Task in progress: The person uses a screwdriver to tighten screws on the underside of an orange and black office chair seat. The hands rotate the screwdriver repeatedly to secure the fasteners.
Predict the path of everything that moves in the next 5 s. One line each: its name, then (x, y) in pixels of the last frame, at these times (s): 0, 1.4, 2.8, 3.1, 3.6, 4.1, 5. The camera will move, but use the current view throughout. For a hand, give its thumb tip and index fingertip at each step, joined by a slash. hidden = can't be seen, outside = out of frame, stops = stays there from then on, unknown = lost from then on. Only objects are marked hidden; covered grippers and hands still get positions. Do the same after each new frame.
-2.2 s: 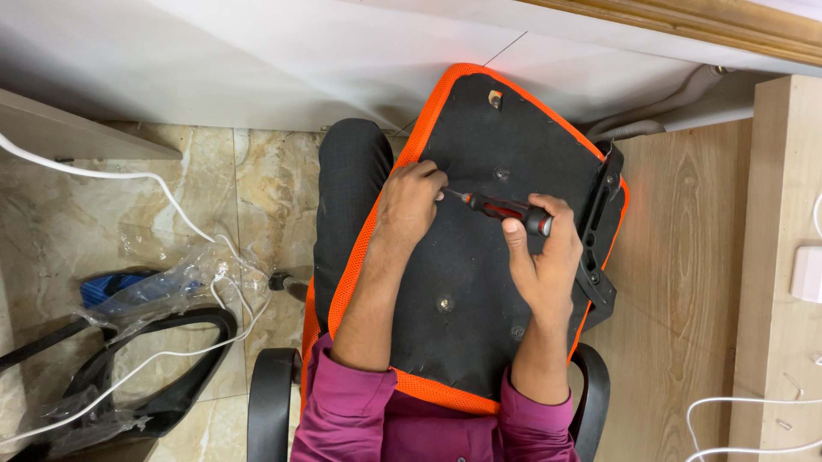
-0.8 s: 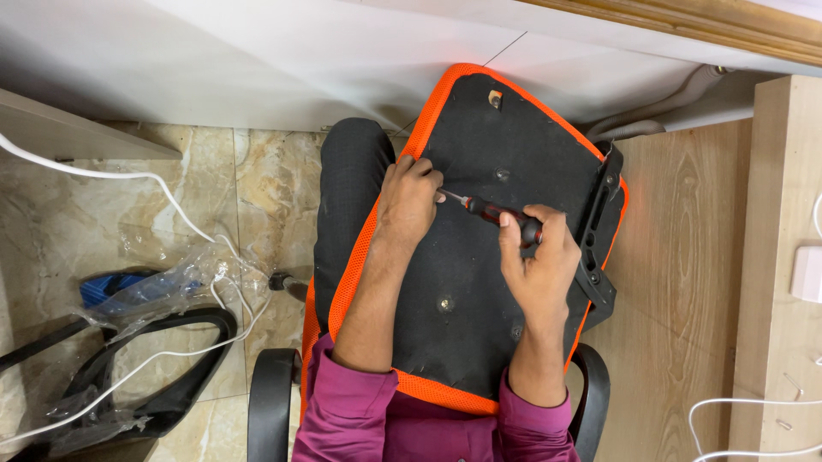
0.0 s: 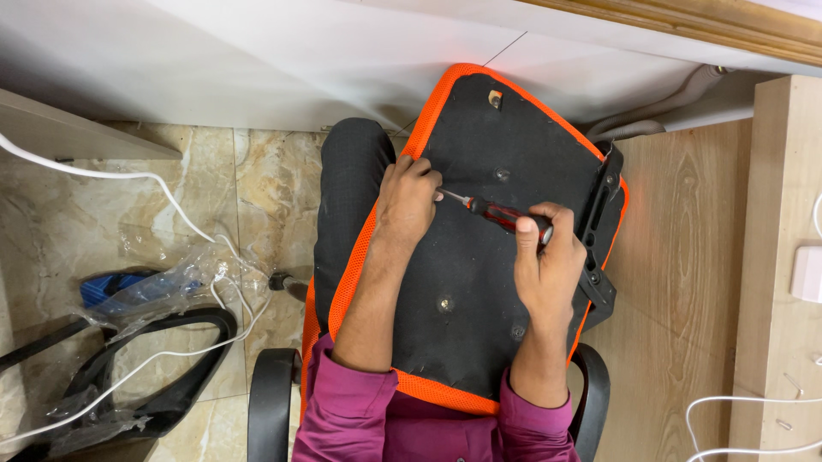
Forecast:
right hand: (522, 217)/(533, 212) (515, 213)/(536, 206) (527, 207)/(541, 207) (505, 228)/(521, 207) (515, 217)/(534, 210) (522, 207)/(554, 188) (523, 209)/(537, 207)

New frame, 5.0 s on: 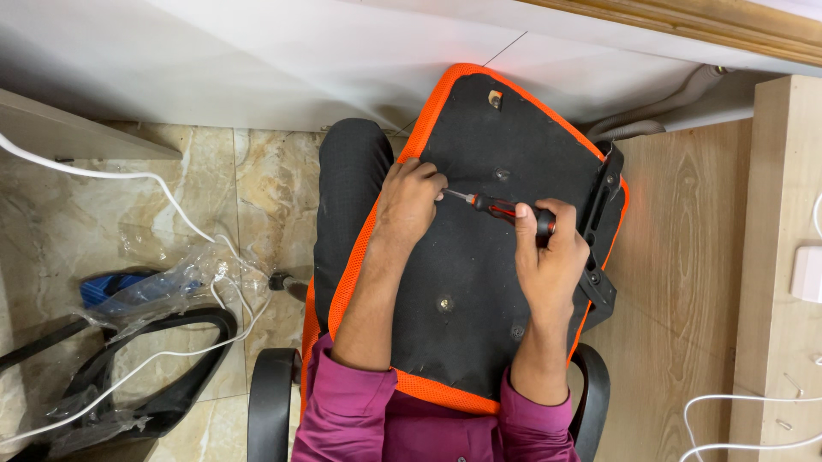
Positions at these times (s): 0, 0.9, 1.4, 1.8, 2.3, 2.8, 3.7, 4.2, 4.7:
left hand: (434, 189)/(441, 187) (440, 190)/(440, 186) (444, 193)/(436, 183) (444, 193)/(437, 183) (438, 191)/(437, 184) (438, 191)/(437, 183) (435, 190)/(441, 184) (441, 191)/(441, 184) (453, 194)/(446, 188)

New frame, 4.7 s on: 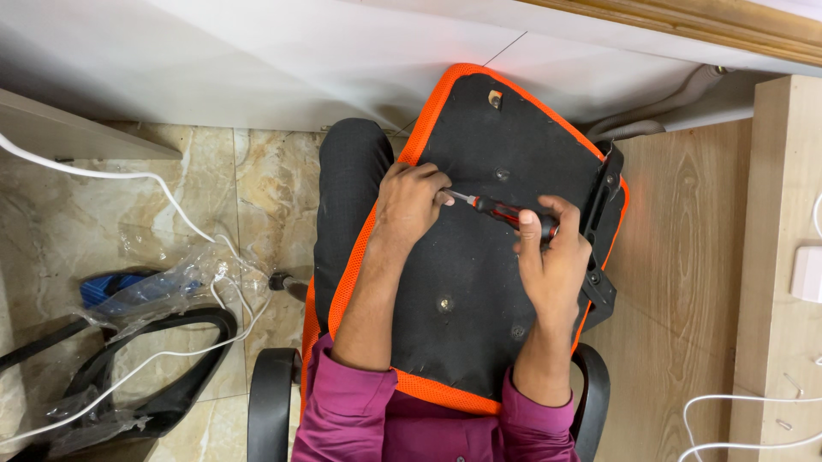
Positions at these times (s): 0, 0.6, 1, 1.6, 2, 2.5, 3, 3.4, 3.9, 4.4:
left hand: (453, 193)/(447, 188) (448, 197)/(456, 195) (456, 200)/(459, 199) (445, 188)/(449, 190) (443, 190)/(442, 191) (451, 198)/(449, 194) (453, 199)/(451, 198) (435, 197)/(452, 193) stops
right hand: (525, 214)/(542, 204) (530, 214)/(546, 205) (512, 216)/(541, 192) (510, 218)/(547, 190) (503, 228)/(526, 199) (506, 223)/(530, 196) (513, 214)/(537, 198) (511, 219)/(541, 190) (512, 215)/(543, 187) (526, 206)/(552, 187)

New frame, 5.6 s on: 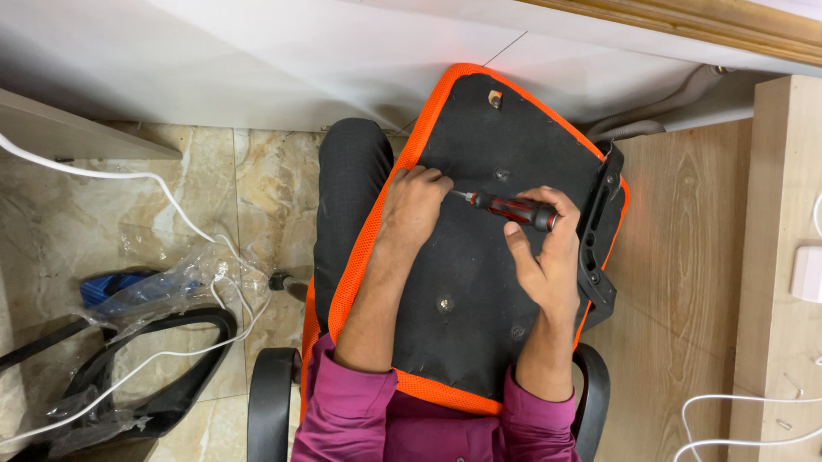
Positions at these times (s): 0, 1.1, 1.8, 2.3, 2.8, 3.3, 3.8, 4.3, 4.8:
left hand: (435, 190)/(446, 186) (428, 189)/(443, 188) (439, 195)/(456, 191) (438, 197)/(460, 196) (451, 196)/(452, 196) (455, 192)/(455, 192) (454, 195)/(450, 198) (436, 190)/(448, 189) (441, 194)/(444, 188)
right hand: (512, 225)/(542, 194) (517, 234)/(532, 207) (510, 216)/(539, 195) (503, 226)/(532, 201) (504, 231)/(521, 216) (523, 211)/(544, 206) (531, 213)/(553, 195) (515, 220)/(549, 191) (505, 222)/(549, 190)

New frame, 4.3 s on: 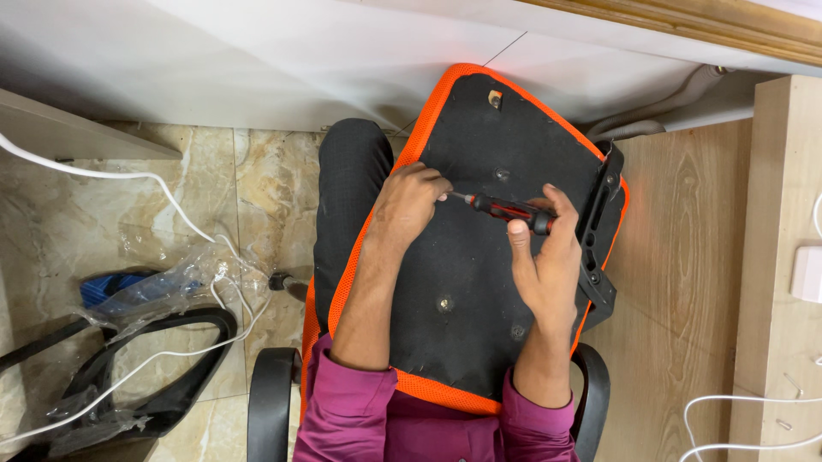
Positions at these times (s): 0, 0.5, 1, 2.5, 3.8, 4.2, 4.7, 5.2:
right hand: (513, 219)/(547, 190) (503, 221)/(546, 190) (497, 232)/(519, 203) (505, 229)/(539, 205) (519, 228)/(534, 206) (516, 223)/(535, 209) (507, 228)/(526, 204) (528, 214)/(543, 191)

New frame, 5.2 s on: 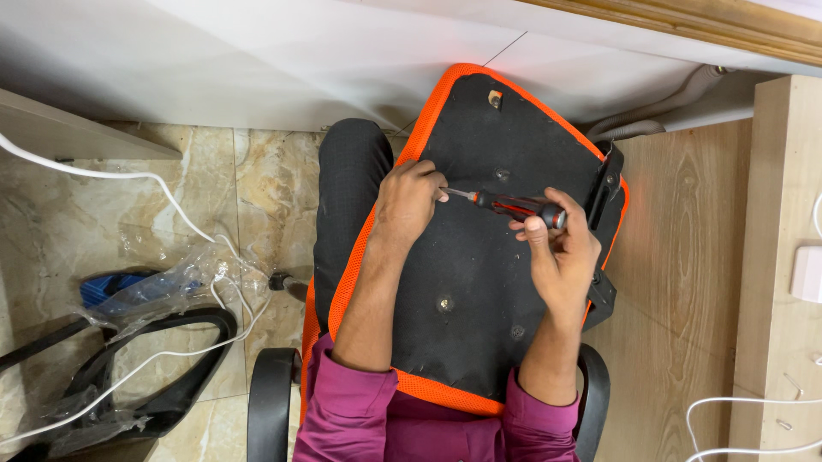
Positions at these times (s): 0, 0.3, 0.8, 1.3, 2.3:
right hand: (529, 214)/(544, 191) (516, 214)/(536, 205) (494, 231)/(528, 206) (499, 219)/(538, 191) (523, 219)/(546, 198)

